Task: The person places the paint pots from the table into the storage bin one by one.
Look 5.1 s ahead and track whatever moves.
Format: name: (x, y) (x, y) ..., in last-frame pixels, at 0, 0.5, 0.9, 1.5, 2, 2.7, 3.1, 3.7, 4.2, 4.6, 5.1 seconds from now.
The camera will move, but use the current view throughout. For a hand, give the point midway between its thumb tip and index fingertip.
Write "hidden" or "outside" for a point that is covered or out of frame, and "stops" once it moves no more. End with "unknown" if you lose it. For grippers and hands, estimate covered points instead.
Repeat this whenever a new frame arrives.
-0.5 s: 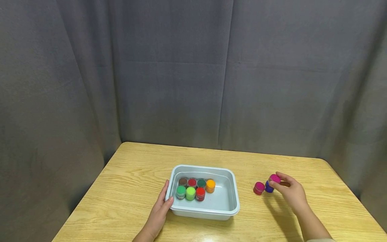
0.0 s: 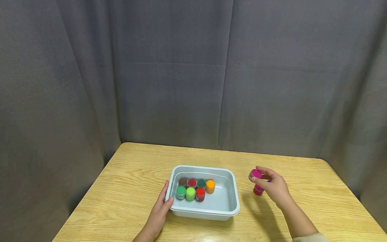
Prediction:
magenta-lidded paint pot: (255, 175) (234, 177) (222, 180) (213, 186) (209, 191) (210, 193) (209, 194) stops
right hand: (251, 169) (231, 171) (219, 175) (210, 183) (208, 188) (208, 190) (208, 191) (213, 183) (227, 174) (245, 173) (256, 178)

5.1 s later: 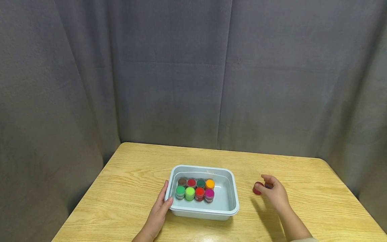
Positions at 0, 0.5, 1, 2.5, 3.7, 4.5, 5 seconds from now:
crimson paint pot with magenta lid: (258, 188) (258, 188) (258, 188) (249, 174) (200, 184) (186, 196) (185, 198)
right hand: (255, 177) (255, 180) (255, 181) (245, 169) (198, 180) (185, 192) (184, 194)

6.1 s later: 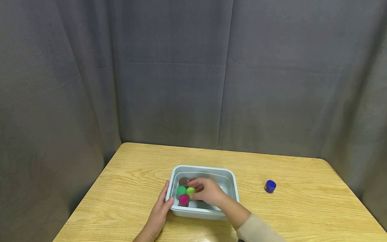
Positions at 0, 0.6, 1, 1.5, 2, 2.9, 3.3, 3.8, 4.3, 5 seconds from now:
blue paint pot: (270, 186) (270, 186) (270, 186) (270, 186) (270, 186) (271, 186) (271, 185) (264, 178) (251, 172) (222, 177)
right hand: (190, 187) (214, 172) (234, 167) (253, 166) (265, 171) (267, 179) (266, 179) (260, 172) (247, 167) (220, 173)

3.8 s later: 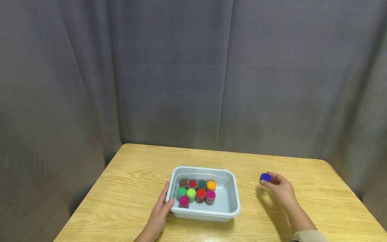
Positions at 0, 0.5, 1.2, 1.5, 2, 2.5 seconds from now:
blue paint pot: (265, 179) (252, 173) (222, 178) (210, 184) (199, 194) hidden
right hand: (260, 173) (248, 168) (220, 174) (208, 180) (198, 190) unknown

